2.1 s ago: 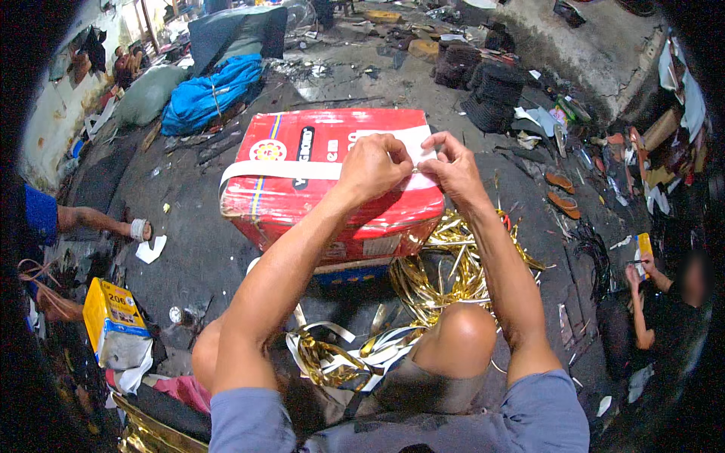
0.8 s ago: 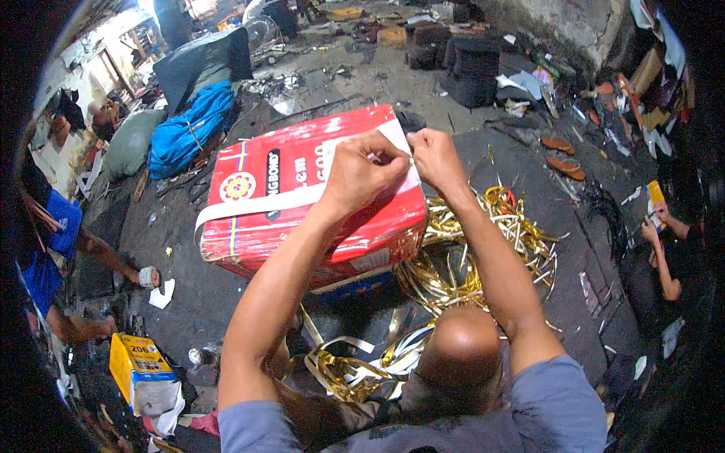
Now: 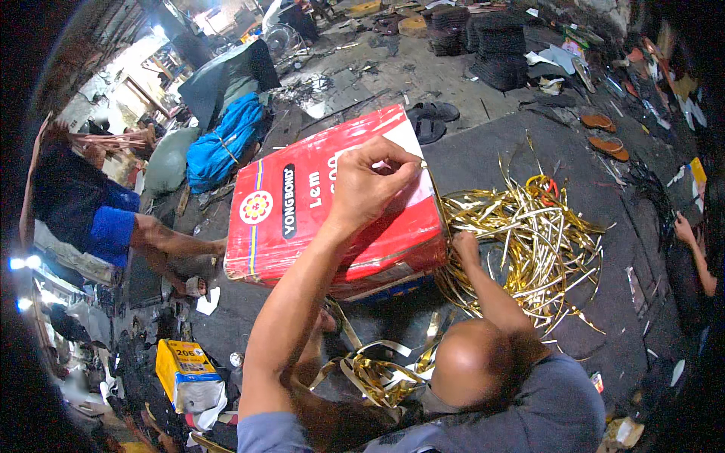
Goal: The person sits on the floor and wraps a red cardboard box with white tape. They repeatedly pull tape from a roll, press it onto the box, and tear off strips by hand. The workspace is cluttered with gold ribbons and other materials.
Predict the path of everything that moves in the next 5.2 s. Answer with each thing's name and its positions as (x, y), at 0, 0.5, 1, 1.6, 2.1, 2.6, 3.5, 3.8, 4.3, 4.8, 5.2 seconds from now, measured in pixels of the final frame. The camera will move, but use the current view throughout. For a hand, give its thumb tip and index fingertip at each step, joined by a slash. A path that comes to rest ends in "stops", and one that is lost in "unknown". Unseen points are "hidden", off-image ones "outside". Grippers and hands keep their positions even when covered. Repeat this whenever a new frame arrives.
white and gold strip: (437, 202) (437, 201) (441, 206) (452, 208) hidden hidden hidden hidden hidden hidden hidden
white and gold strip: hidden hidden hidden hidden hidden (407, 289) (432, 269) (367, 310) (279, 215) stops
left hand: (413, 167)/(413, 166) (406, 166)/(410, 159) (393, 186)/(406, 168) (414, 188)/(414, 159) (435, 338)/(410, 312) (437, 327)/(426, 323) (390, 388)/(386, 356) (397, 318)/(397, 304) (231, 244)/(230, 242) (397, 171)/(390, 154) (404, 177)/(399, 170)
right hand: (450, 235)/(457, 242) (463, 248)/(467, 253) (470, 249)/(477, 248) (486, 249)/(491, 243) (583, 208)/(579, 211) (514, 283)/(514, 246) (534, 313)/(555, 288) (428, 276)/(426, 258) (399, 165)/(404, 157) (402, 163)/(409, 146) (414, 173)/(415, 161)

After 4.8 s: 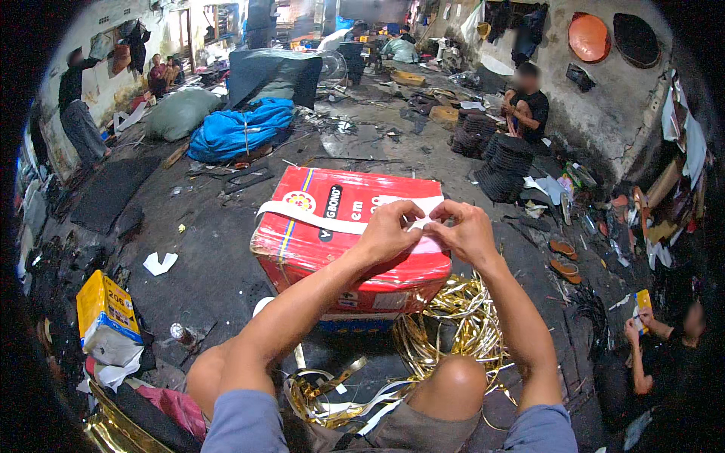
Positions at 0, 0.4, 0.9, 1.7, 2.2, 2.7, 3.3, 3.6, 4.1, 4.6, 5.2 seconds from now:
white and gold strip: (317, 220) (317, 217) (317, 217) (318, 217) (324, 219) (329, 221) (428, 235) (419, 261) (425, 271) (441, 281) hidden
left hand: (423, 230)/(420, 216) (427, 237)/(423, 230) (427, 232)/(422, 227) (433, 224)/(427, 224) (440, 224)/(435, 227) (437, 227)/(434, 225) (436, 225)/(434, 224) (433, 228)/(432, 227) (434, 230)/(443, 227) (435, 231)/(443, 213) (320, 397)/(316, 388)
right hand: (429, 227)/(437, 217) (436, 236)/(438, 229) (438, 234)/(439, 225) (440, 217)/(448, 233) (459, 218)/(451, 235) (444, 201)/(443, 215) (422, 282)/(420, 287) (412, 315)/(411, 313) (420, 321)/(423, 312) (428, 325)/(434, 320) (522, 317)/(523, 317)

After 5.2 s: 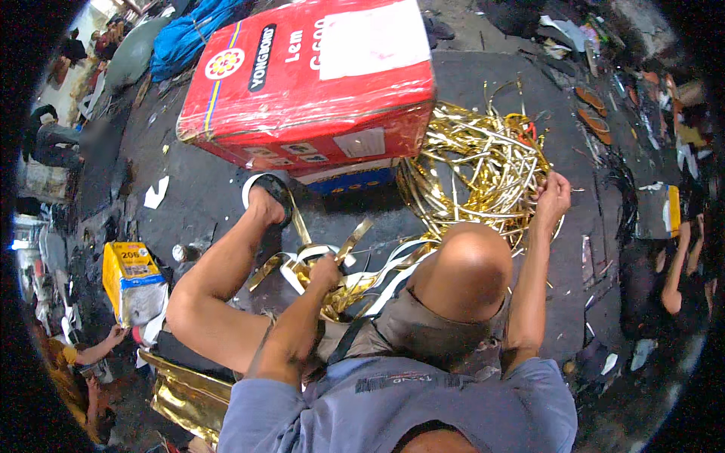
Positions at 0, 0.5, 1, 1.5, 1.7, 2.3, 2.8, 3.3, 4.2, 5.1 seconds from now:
white and gold strip: (338, 258) (384, 242) (259, 120) (269, 60) (257, 62) (262, 62) (272, 58) (278, 58) (272, 65) (303, 73)
left hand: (337, 269)/(333, 259) (410, 218)/(414, 242) (192, 167)/(189, 142) (157, 102)/(180, 88) (348, 34)/outside (418, 48)/(414, 43) (421, 53)/(415, 48) (417, 53)/(415, 51) (426, 47)/(426, 49) (417, 48)/(416, 47)
right hand: (550, 173)/(551, 174) (430, 235)/(411, 188) (465, 64)/(474, 68) (401, 37)/(404, 36) (402, 49)/(410, 33) (440, 47)/(439, 36) (442, 51)/(441, 43) (446, 50)/(451, 40) (448, 51)/(446, 61) (432, 56)/(433, 71)

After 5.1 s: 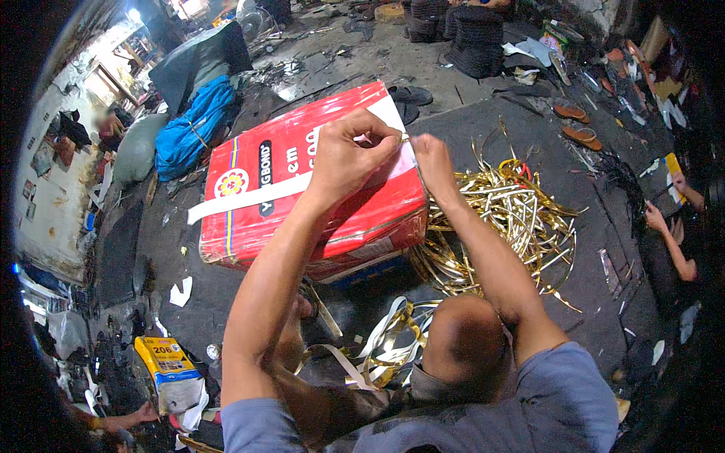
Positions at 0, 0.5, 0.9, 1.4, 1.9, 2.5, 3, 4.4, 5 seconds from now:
white and gold strip: (297, 185) (411, 184) (420, 184) (426, 191) hidden hidden hidden hidden hidden
white and gold strip: hidden hidden hidden hidden hidden (421, 313) (378, 326) (277, 193) (258, 197)
left hand: (394, 141)/(393, 140) (391, 144)/(391, 146) (393, 152)/(402, 140) (377, 160)/(385, 148) (453, 205)/(449, 183) (426, 300)/(422, 305) (393, 308)/(368, 302) (243, 168)/(233, 136) (380, 158)/(377, 153)
right hand: (411, 136)/(416, 149) (423, 224)/(426, 225) (437, 233)/(442, 227) (456, 230)/(456, 229) (478, 231)/(481, 230) (538, 234)/(539, 221) (401, 338)/(386, 298) (381, 153)/(385, 137) (391, 157)/(395, 148)

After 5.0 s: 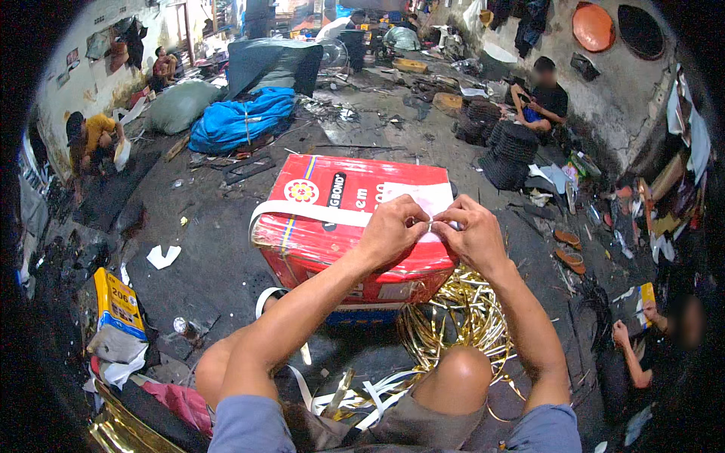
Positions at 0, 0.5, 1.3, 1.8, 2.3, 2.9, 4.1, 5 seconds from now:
white and gold strip: (317, 212) (318, 209) (315, 213) (318, 215) (324, 217) (426, 236) (416, 270) hidden
left hand: (427, 225)/(424, 220) (427, 227)/(425, 223) (430, 220)/(427, 217) (446, 216)/(442, 218) (443, 215)/(440, 218) (438, 220)/(439, 220) (424, 228)/(440, 220) (358, 378)/(354, 368)
right hand: (436, 227)/(440, 222) (439, 228)/(442, 220) (442, 209)/(454, 221) (455, 214)/(460, 225) (449, 185)/(454, 202) (418, 288)/(418, 290) (437, 311)/(442, 309) (541, 306)/(539, 308)

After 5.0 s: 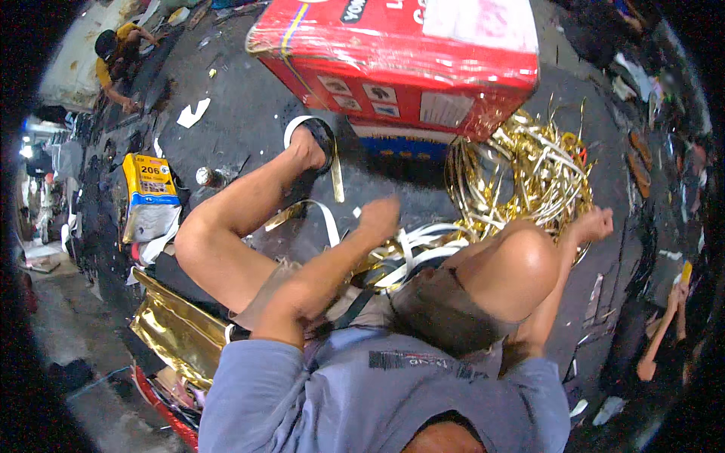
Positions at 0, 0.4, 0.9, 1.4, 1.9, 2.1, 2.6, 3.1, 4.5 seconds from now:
white and gold strip: hidden (405, 241) (436, 221) (557, 165) (389, 21) outside (342, 8) (346, 5) (358, 9)
left hand: (394, 223)/(391, 211) (429, 224)/(428, 216) (441, 257)/(435, 219) (413, 268)/(425, 192) (306, 40)/(312, 45) (259, 8)/(254, 7) (507, 33)/(501, 26) (502, 38)/(500, 33) (525, 34)/(522, 36)
right hand: (604, 209)/(601, 209) (588, 184)/(589, 178) (565, 219)/(558, 200) (654, 159)/(654, 152) (587, 42)/(588, 44) (521, 24)/(518, 26) (515, 33)/(521, 26) (524, 44)/(524, 34) (539, 40)/(541, 57)

